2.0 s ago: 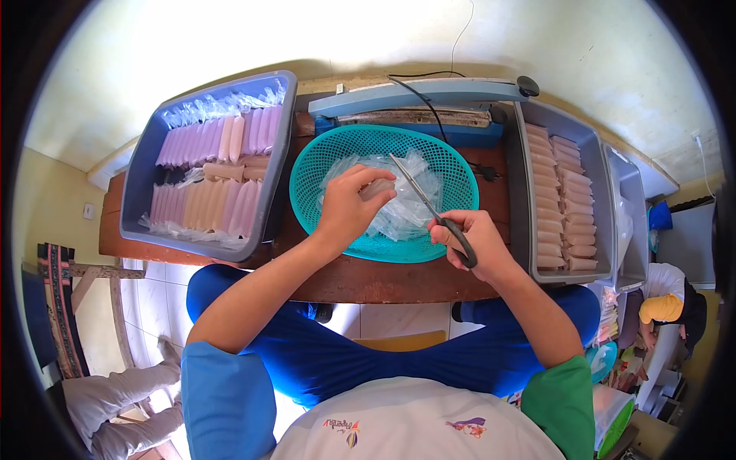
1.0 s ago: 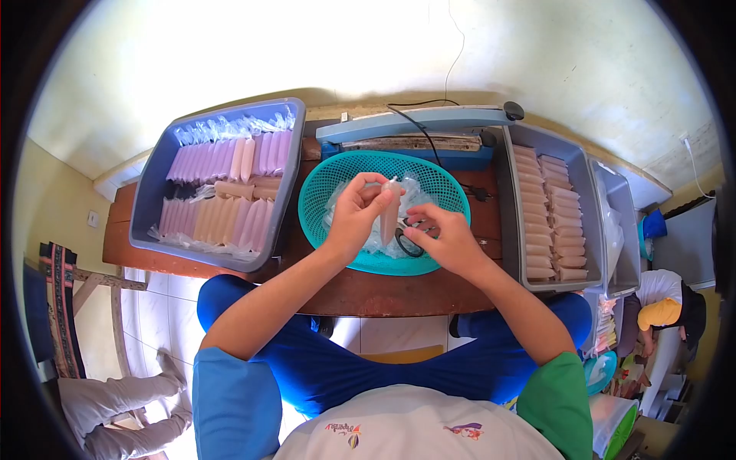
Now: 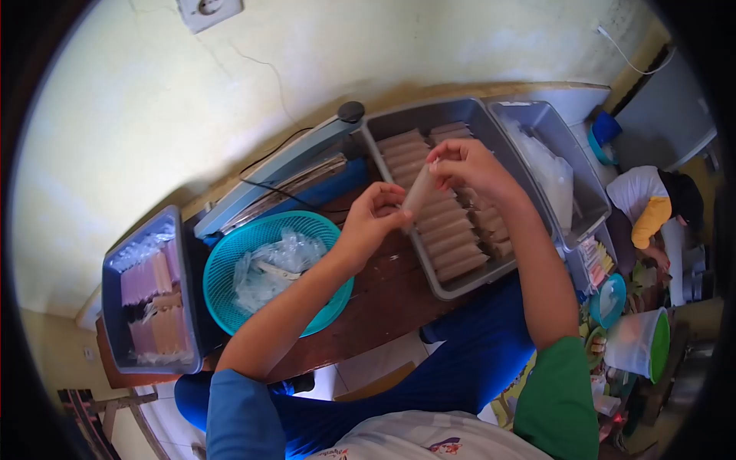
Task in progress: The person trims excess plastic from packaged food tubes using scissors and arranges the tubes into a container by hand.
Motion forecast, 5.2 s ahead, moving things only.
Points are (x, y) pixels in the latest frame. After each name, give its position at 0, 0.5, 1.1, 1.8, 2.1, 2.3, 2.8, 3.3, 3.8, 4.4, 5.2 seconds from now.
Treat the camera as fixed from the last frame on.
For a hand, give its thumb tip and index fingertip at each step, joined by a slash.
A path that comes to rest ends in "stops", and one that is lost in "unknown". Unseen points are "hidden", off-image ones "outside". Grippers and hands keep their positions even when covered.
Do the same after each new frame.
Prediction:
peach-colored food tube: (419, 192) (460, 136) (469, 143) (469, 148) (468, 148) (468, 148) (470, 148) (469, 149) hidden hidden hidden
left hand: (410, 215)/(403, 193) (452, 143)/(442, 132) (455, 145)/(455, 136) (448, 151)/(457, 143) (444, 142)/(449, 131) (443, 146)/(445, 139) (449, 148)/(453, 147) (451, 151)/(455, 144) (447, 155)/(446, 150) (287, 255)/(285, 249) (149, 301)/(151, 295)
right hand: (432, 167)/(430, 164) (481, 126)/(487, 128) (483, 142)/(483, 133) (489, 146)/(483, 141) (491, 146)/(486, 141) (491, 147)/(484, 142) (490, 151)/(482, 145) (488, 147)/(481, 143) (471, 156)/(469, 154) (383, 214)/(384, 209) (173, 300)/(174, 299)

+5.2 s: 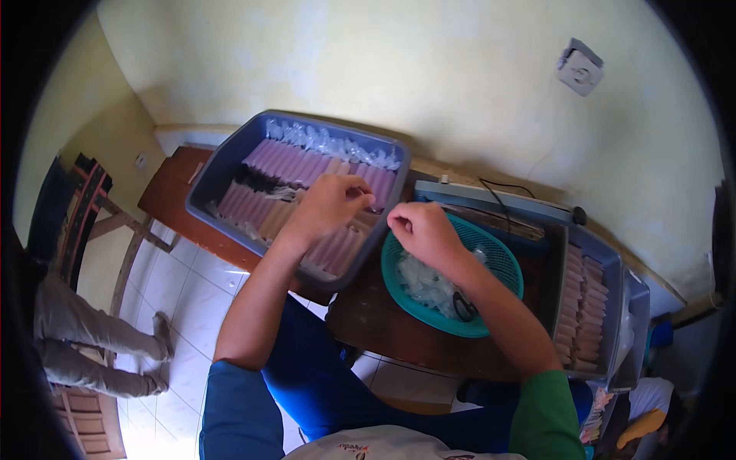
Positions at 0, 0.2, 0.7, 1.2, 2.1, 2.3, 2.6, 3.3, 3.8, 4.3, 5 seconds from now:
black-handled scissors: (460, 301) (460, 301) (460, 301) (460, 301) (460, 301) (460, 301) (460, 301) (463, 302) (489, 296) (476, 293) (475, 280)
peach-colored food tube: (343, 170) (343, 170) (337, 183) (342, 193) (362, 205) (372, 207) (407, 215) (471, 261) (455, 245) (463, 268) (477, 290)
peach-colored food tube: (332, 168) (332, 168) (329, 171) (330, 189) (336, 214) (340, 209) (345, 202) stops
left hand: (369, 200)/(368, 196) (340, 188)/(337, 185) (330, 184)/(324, 167) (332, 187)/(327, 167) (353, 200)/(360, 189) (358, 208)/(370, 204) (398, 225)/(408, 215) (479, 266)/(473, 254) (470, 245)/(457, 236) (481, 264)/(480, 247) (489, 298)/(494, 277)
right hand: (393, 222)/(394, 222) (364, 196)/(364, 195) (347, 182)/(339, 167) (351, 193)/(340, 186) (366, 214)/(365, 201) (374, 223)/(373, 209) (410, 239)/(407, 216) (471, 299)/(472, 286) (501, 322)/(496, 296) (482, 300)/(485, 283) (497, 281)/(495, 278)

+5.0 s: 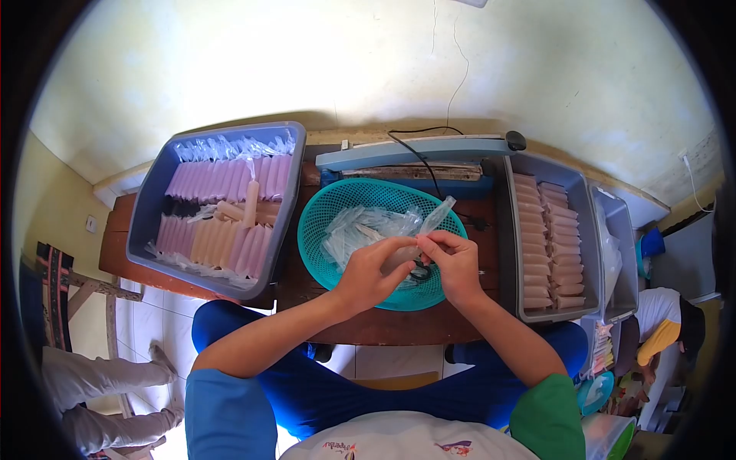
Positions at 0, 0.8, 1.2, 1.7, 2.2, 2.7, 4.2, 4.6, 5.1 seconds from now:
black-handled scissors: (400, 253) (400, 253) (400, 253) (400, 253) (400, 253) (400, 253) (400, 255) (426, 251) (434, 255)
peach-colored food tube: (400, 258) (396, 266) (399, 267) (400, 277) (406, 283) (406, 284) (367, 250) (363, 240) (362, 229)
left hand: (415, 264)/(415, 239) (409, 252)/(418, 255) (414, 262)/(419, 267) (417, 272)/(417, 280) (420, 279)/(419, 288) (422, 281)/(420, 290) (375, 219)/(389, 218) (373, 210)/(379, 205) (371, 214)/(372, 210)
right hand: (421, 242)/(419, 239) (408, 257)/(403, 253) (414, 250)/(412, 247) (419, 244)/(415, 244) (425, 236)/(421, 238) (431, 226)/(428, 242) (415, 255)/(411, 242) (441, 277)/(430, 249) (436, 277)/(429, 265)

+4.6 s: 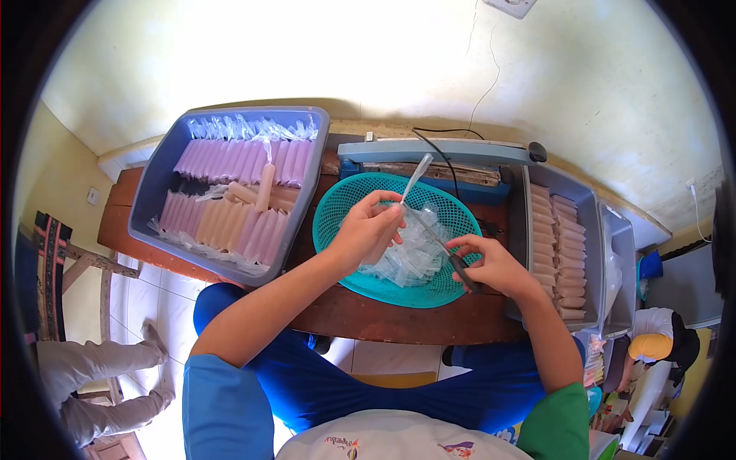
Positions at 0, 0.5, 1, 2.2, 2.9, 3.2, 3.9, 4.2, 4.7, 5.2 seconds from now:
black-handled scissors: (447, 252) (455, 257) (447, 262) (447, 263) (447, 263) (447, 263) (437, 248) (432, 257) (429, 262) (474, 240)
peach-colored food tube: (384, 235) (384, 223) (386, 228) (394, 231) (396, 233) (397, 233) (394, 233) (393, 231) (415, 239) (488, 258)
left hand: (398, 206)/(403, 201) (394, 209)/(394, 205) (404, 228)/(405, 226) (409, 242)/(409, 226) (409, 245)/(411, 229) (409, 245)/(403, 225) (405, 243)/(398, 225) (405, 239)/(399, 223) (417, 232)/(412, 213) (501, 249)/(496, 232)
right hand: (458, 279)/(448, 250) (456, 279)/(447, 266) (445, 279)/(440, 270) (444, 277)/(439, 272) (443, 276)/(438, 274) (444, 275)/(439, 274) (445, 274)/(448, 251) (448, 278)/(444, 267) (443, 275)/(443, 255) (513, 257)/(509, 238)

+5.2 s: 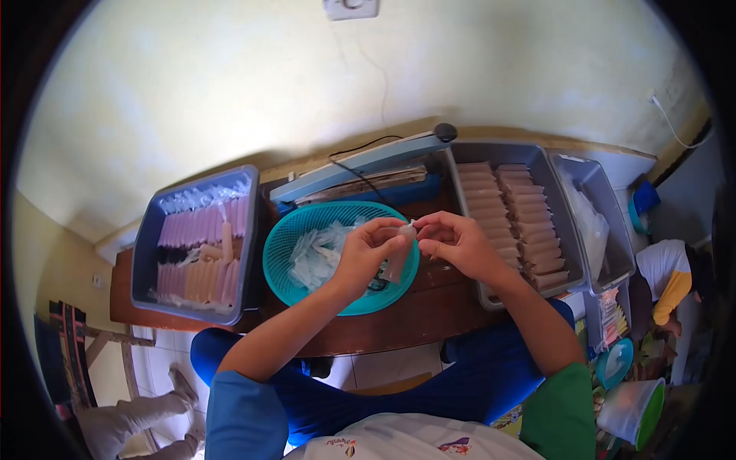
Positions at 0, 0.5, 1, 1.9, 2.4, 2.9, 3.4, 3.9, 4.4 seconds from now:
peach-colored food tube: (399, 253) (484, 198) (515, 168) (526, 177) (526, 180) (526, 181) (526, 182) (525, 181) hidden
left hand: (406, 241)/(404, 225) (484, 190)/(481, 189) (509, 165)/(498, 158) (514, 172)/(510, 171) (517, 181)/(513, 173) (511, 181)/(510, 173) (510, 183)/(512, 177) (509, 182)/(511, 175) (514, 187)/(512, 183)
right hand: (422, 245)/(417, 228) (503, 177)/(500, 174) (534, 164)/(534, 163) (539, 188)/(540, 173) (538, 191)/(538, 177) (542, 191)/(538, 180) (542, 194)/(538, 179) (540, 187)/(537, 183) (522, 194)/(524, 194)

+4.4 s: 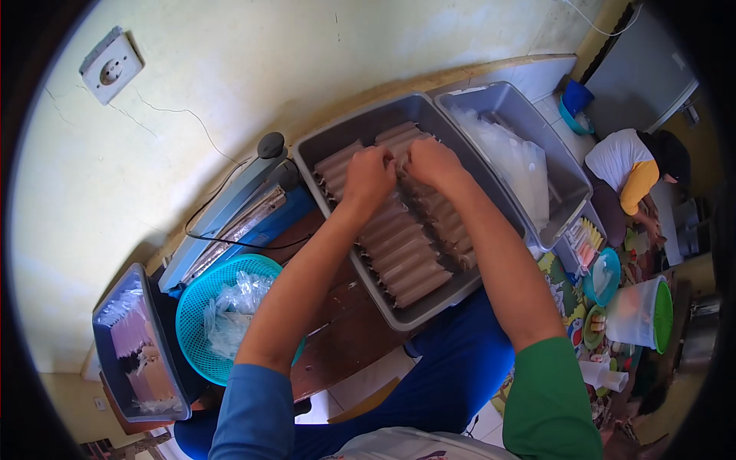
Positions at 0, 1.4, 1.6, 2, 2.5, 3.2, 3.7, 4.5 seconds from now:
peach-colored food tube: (149, 335) (149, 335) (149, 335) (154, 343) (158, 334) (139, 322) (163, 334) (268, 360)
left hand: (393, 162)/(390, 158) (150, 365)/(150, 360) (143, 359)/(145, 356) (147, 347)/(147, 346) (160, 341)/(155, 339) (141, 331)/(135, 327) (167, 356)/(149, 336) (241, 345)/(256, 337)
right hand: (410, 164)/(415, 161) (187, 350)/(188, 343) (160, 353)/(160, 350) (159, 349)/(153, 341) (164, 347)/(156, 342) (139, 331)/(132, 326) (144, 332)/(145, 318) (251, 338)/(252, 335)

